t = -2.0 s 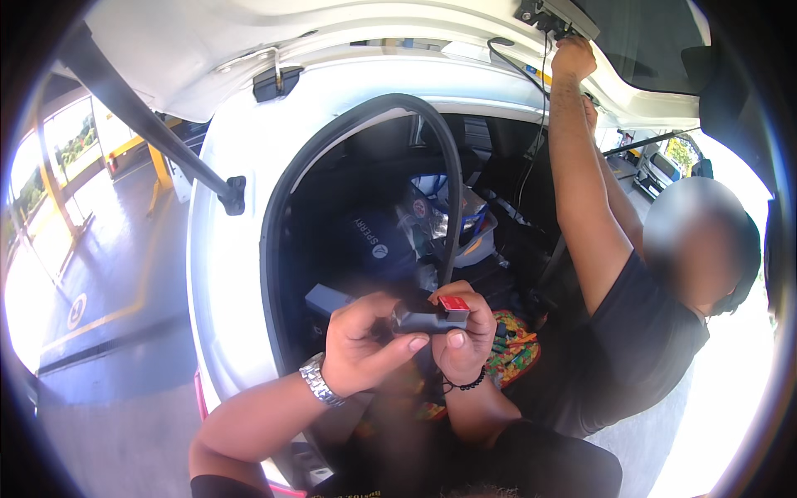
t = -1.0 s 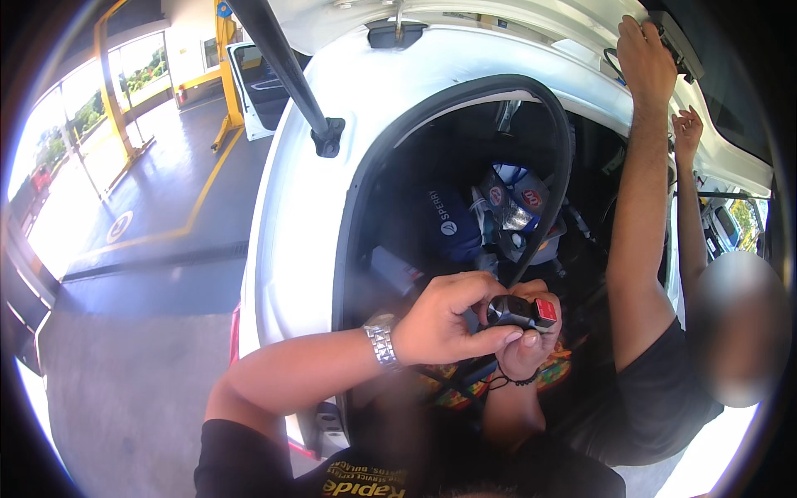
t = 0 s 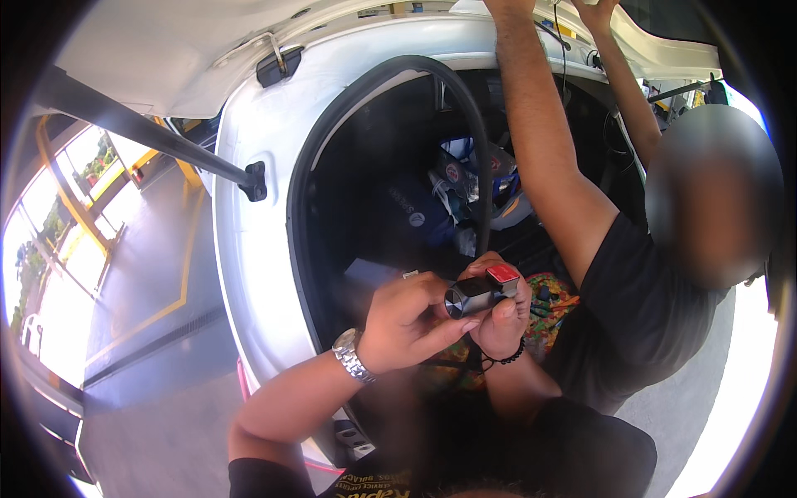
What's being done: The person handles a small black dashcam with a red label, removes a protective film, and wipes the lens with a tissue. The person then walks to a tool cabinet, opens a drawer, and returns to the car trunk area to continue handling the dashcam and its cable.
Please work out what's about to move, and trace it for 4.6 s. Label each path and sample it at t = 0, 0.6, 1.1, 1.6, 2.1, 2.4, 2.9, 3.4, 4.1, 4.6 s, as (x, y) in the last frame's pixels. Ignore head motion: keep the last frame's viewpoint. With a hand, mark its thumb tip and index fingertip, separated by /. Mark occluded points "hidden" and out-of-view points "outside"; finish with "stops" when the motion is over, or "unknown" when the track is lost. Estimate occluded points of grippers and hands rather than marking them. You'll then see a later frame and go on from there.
small black dashcam with red label: (481, 291) (445, 294) (435, 286) (429, 284) (438, 284) (438, 283) (434, 283) (441, 284) (407, 257) (394, 281)
left hand: (472, 329)/(449, 302) (455, 321)/(443, 297) (443, 313)/(437, 286) (433, 314)/(422, 280) (439, 312)/(427, 278) (437, 310)/(422, 275) (432, 309)/(419, 276) (433, 314)/(421, 276) (411, 266)/(400, 248) (393, 287)/(383, 275)
right hand: (507, 311)/(469, 270) (461, 314)/(449, 267) (446, 307)/(440, 268) (437, 304)/(436, 273) (448, 306)/(448, 274) (448, 304)/(448, 273) (445, 302)/(443, 271) (453, 305)/(449, 270) (411, 385)/(409, 369) (428, 410)/(433, 410)

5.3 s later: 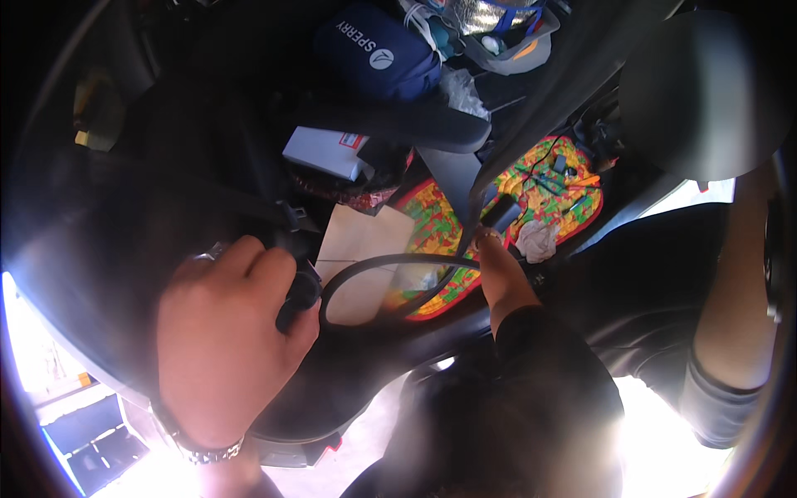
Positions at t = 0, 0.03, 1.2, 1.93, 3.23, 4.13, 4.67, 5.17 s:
small black dashcam with red label: (299, 290) (298, 291) (310, 294) (338, 280) (55, 302) hidden hidden hidden
long black plastic trim cover: (501, 214) (501, 214) (501, 195) (512, 309) (391, 429) (586, 279) (453, 428) (407, 475)
left hand: (292, 301)/(273, 280) (291, 304)/(273, 282) (295, 312)/(286, 284) (338, 298)/(315, 268) (37, 330)/(93, 322) unknown
right hand: (475, 246)/(476, 222) (473, 244)/(476, 223) (478, 212)/(477, 206) (560, 321)/(549, 320) (542, 386)/(573, 360) (657, 282)/(556, 220) outside/(551, 339) (417, 429)/outside

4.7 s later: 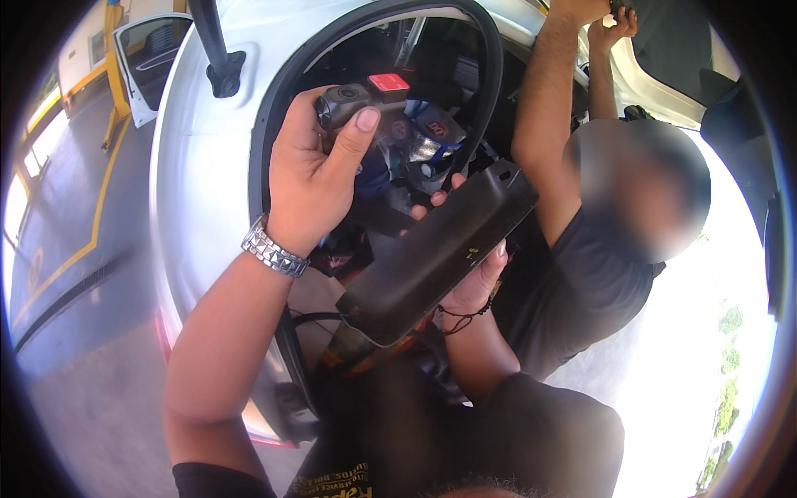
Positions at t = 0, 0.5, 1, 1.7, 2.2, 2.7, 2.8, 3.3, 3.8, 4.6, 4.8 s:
small black dashcam with red label: (359, 101) (361, 110) (353, 117) (363, 124) (360, 118) (363, 131) (382, 143) (370, 152) (363, 174) (355, 159) (366, 164)
long black plastic trim cover: (437, 253) (430, 244) (419, 271) (462, 235) (437, 234) (398, 256) (381, 251) (380, 240) (353, 237) (380, 263) (390, 269)
left hand: (372, 115)/(355, 97) (366, 120)/(356, 108) (357, 126)/(348, 112) (366, 131)/(358, 116) (366, 131)/(357, 114) (369, 144)/(357, 126) (387, 155)/(376, 139) (366, 146)/(367, 163) (369, 182)/(353, 170) (358, 160)/(345, 163) (368, 172)/(359, 162)
right hand: (495, 240)/(456, 183) (421, 258)/(486, 213) (411, 284)/(472, 238) (430, 258)/(514, 197) (427, 256)/(490, 202) (399, 277)/(426, 228) (385, 280)/(405, 226) (376, 267)/(406, 216) (342, 277)/(367, 225) (419, 294)/(417, 289) (424, 300)/(424, 299)

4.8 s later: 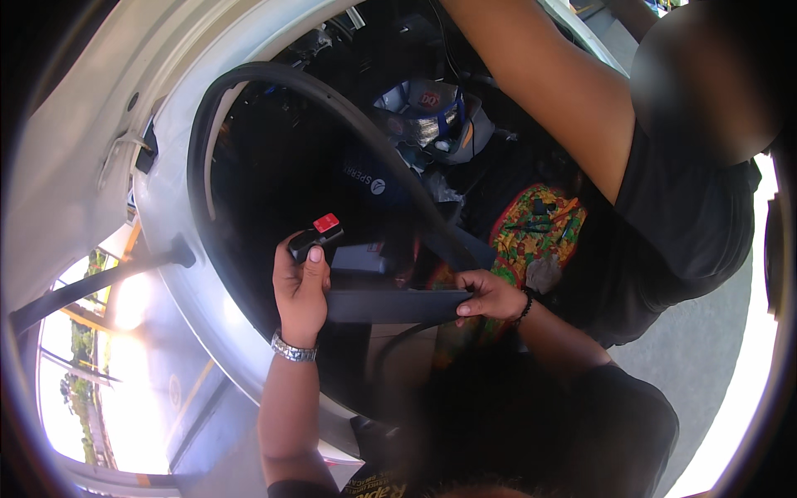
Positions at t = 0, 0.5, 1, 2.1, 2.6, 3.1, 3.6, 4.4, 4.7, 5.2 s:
small black dashcam with red label: (316, 238) (342, 256) (345, 260) (351, 263) (359, 263) (391, 274) (399, 280) (307, 261) (287, 238) (297, 232)
long black plastic trim cover: (396, 306) (411, 325) (406, 311) (410, 312) (414, 289) (419, 279) (418, 280) (384, 270) (381, 269) (393, 270)
left hand: (317, 249)/(314, 237) (345, 272)/(339, 249) (349, 272)/(339, 251) (362, 277)/(345, 250) (371, 278)/(350, 253) (397, 294)/(374, 262) (401, 303)/(381, 269) (307, 268)/(303, 255) (278, 242)/(291, 249) (288, 231)/(303, 240)
right hand: (457, 309)/(461, 305) (459, 345)/(461, 340) (458, 305)/(473, 305) (444, 315)/(470, 311) (455, 275)/(452, 254) (442, 281)/(449, 254) (439, 267)/(439, 252) (441, 246)/(447, 230) (463, 227)/(463, 225) (487, 251)/(476, 239)

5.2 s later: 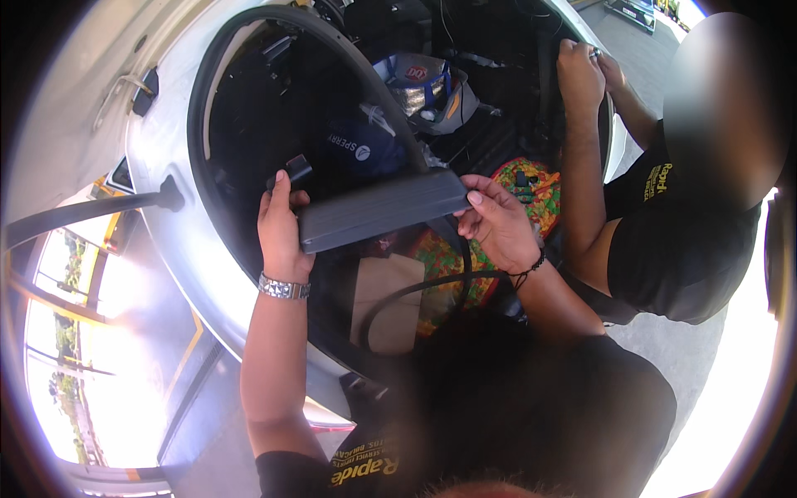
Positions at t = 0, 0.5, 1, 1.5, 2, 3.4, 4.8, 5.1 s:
small black dashcam with red label: (289, 174) (285, 172) (311, 180) (346, 203) (353, 205) (299, 184) (305, 182) (306, 182)
long black plastic trim cover: (384, 210) (385, 222) (388, 229) (387, 219) (389, 233) (477, 218) (386, 263) (371, 272)
left hand: (280, 172)/(293, 183) (277, 175)/(292, 178) (314, 183)/(309, 178) (357, 219)/(332, 193) (366, 221)/(340, 192) (311, 199)/(281, 181) (315, 194)/(292, 177) (319, 192)/(297, 176)
right hand: (476, 193)/(465, 184) (458, 234)/(460, 198) (438, 250)/(445, 207) (405, 246)/(415, 186) (400, 250)/(388, 200) (437, 206)/(444, 162) outside outside

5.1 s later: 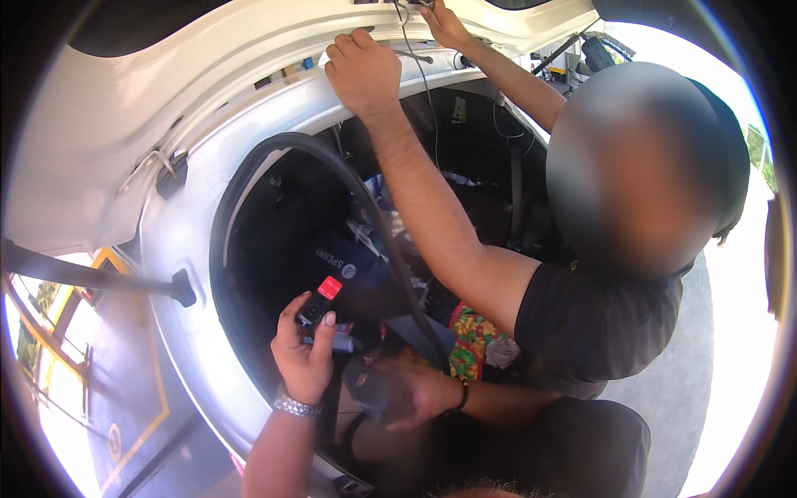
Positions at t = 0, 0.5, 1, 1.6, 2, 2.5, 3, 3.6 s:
small black dashcam with red label: (318, 304) (324, 307) (323, 306) (324, 308) (334, 306) (338, 309) (350, 304) (349, 322)
long black plastic trim cover: (376, 387) (372, 405) (349, 414) (353, 413) (367, 420) (375, 417) (442, 424) (475, 411)
left hand: (330, 315)/(308, 297) (335, 317)/(316, 299) (332, 318)/(315, 299) (331, 319)/(315, 296) (337, 320)/(321, 291) (343, 326)/(324, 292) (356, 325)/(341, 292) (348, 331)/(348, 304)
right hand: (334, 115)/(339, 74) (388, 429)/(361, 371) (378, 423)/(353, 380) (380, 425)/(351, 377) (395, 424)/(363, 379) (407, 420)/(374, 385) (452, 415)/(449, 400) (495, 426)/(501, 422)

